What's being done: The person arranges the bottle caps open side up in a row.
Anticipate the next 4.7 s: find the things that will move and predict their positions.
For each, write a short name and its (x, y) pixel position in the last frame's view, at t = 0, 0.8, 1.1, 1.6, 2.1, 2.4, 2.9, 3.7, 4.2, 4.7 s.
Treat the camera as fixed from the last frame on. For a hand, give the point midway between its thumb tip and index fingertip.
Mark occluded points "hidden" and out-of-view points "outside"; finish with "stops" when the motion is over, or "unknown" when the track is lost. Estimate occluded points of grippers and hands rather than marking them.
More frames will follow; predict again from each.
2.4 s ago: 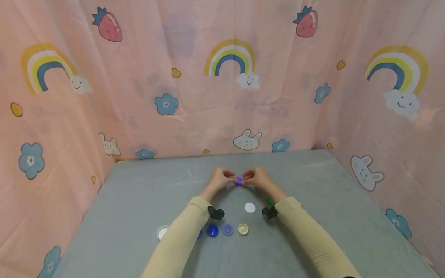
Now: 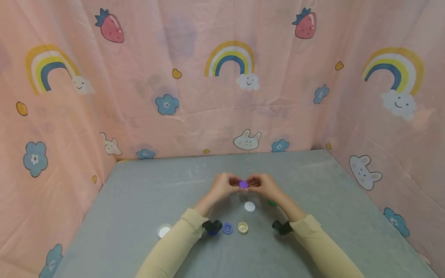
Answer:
purple bottle cap: (243, 185) (247, 196) (249, 201) (251, 206) (252, 207) stops
left hand: (249, 185) (253, 197) (255, 201) (257, 208) stops
right hand: (251, 185) (254, 197) (256, 201) (259, 206) (260, 206) stops

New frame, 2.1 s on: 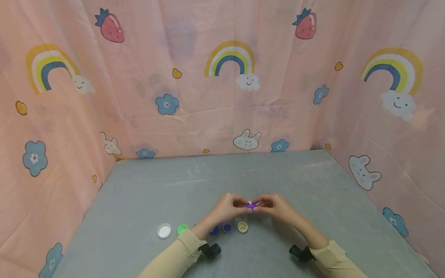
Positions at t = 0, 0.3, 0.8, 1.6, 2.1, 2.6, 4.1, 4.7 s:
purple bottle cap: (251, 206) (252, 206) (254, 206) (254, 208) (254, 208) (253, 208) (257, 216) (258, 223)
left hand: (257, 207) (257, 207) (258, 207) (258, 205) (259, 207) (258, 206) (262, 215) (263, 223)
right hand: (259, 205) (259, 205) (261, 205) (262, 206) (262, 206) (261, 204) (266, 216) (267, 223)

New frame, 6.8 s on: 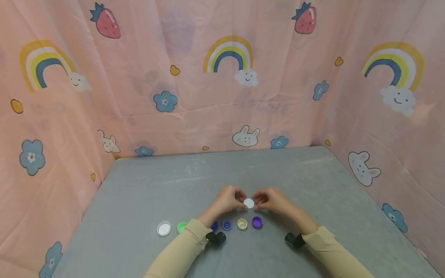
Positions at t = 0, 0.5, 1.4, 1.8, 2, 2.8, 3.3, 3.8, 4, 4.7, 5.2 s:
white bottle cap: (249, 203) (248, 204) (248, 202) (250, 202) (252, 202) (261, 206) (263, 205) (266, 206) stops
left hand: (252, 202) (253, 204) (253, 203) (255, 202) (257, 203) (265, 206) (267, 206) (269, 205) stops
right hand: (259, 203) (258, 204) (256, 203) (258, 203) (260, 204) (268, 207) (271, 204) (275, 203) stops

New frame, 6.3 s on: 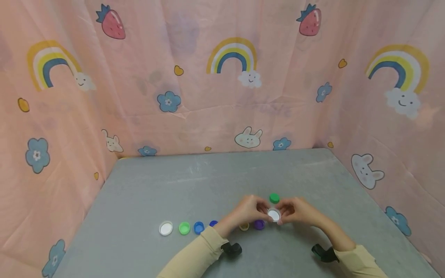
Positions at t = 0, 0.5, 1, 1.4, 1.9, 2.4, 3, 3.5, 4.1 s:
left hand: (277, 214) (278, 219) (278, 221) (278, 221) (277, 219) (276, 210) (276, 198) stops
right hand: (282, 215) (284, 219) (283, 220) (283, 221) (284, 219) (285, 208) (286, 196) (281, 198) (281, 198)

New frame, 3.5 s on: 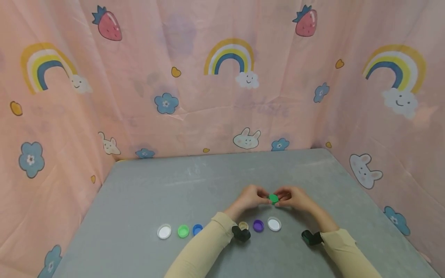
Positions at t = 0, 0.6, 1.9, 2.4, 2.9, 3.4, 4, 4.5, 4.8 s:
dark green bottle cap: (273, 198) (273, 199) (276, 200) (277, 204) (280, 206) (284, 207) (286, 209) stops
left hand: (276, 198) (277, 199) (279, 201) (281, 205) (284, 207) (288, 207) (290, 207) stops
right hand: (281, 199) (280, 199) (282, 201) (283, 205) (287, 206) (292, 204) stops

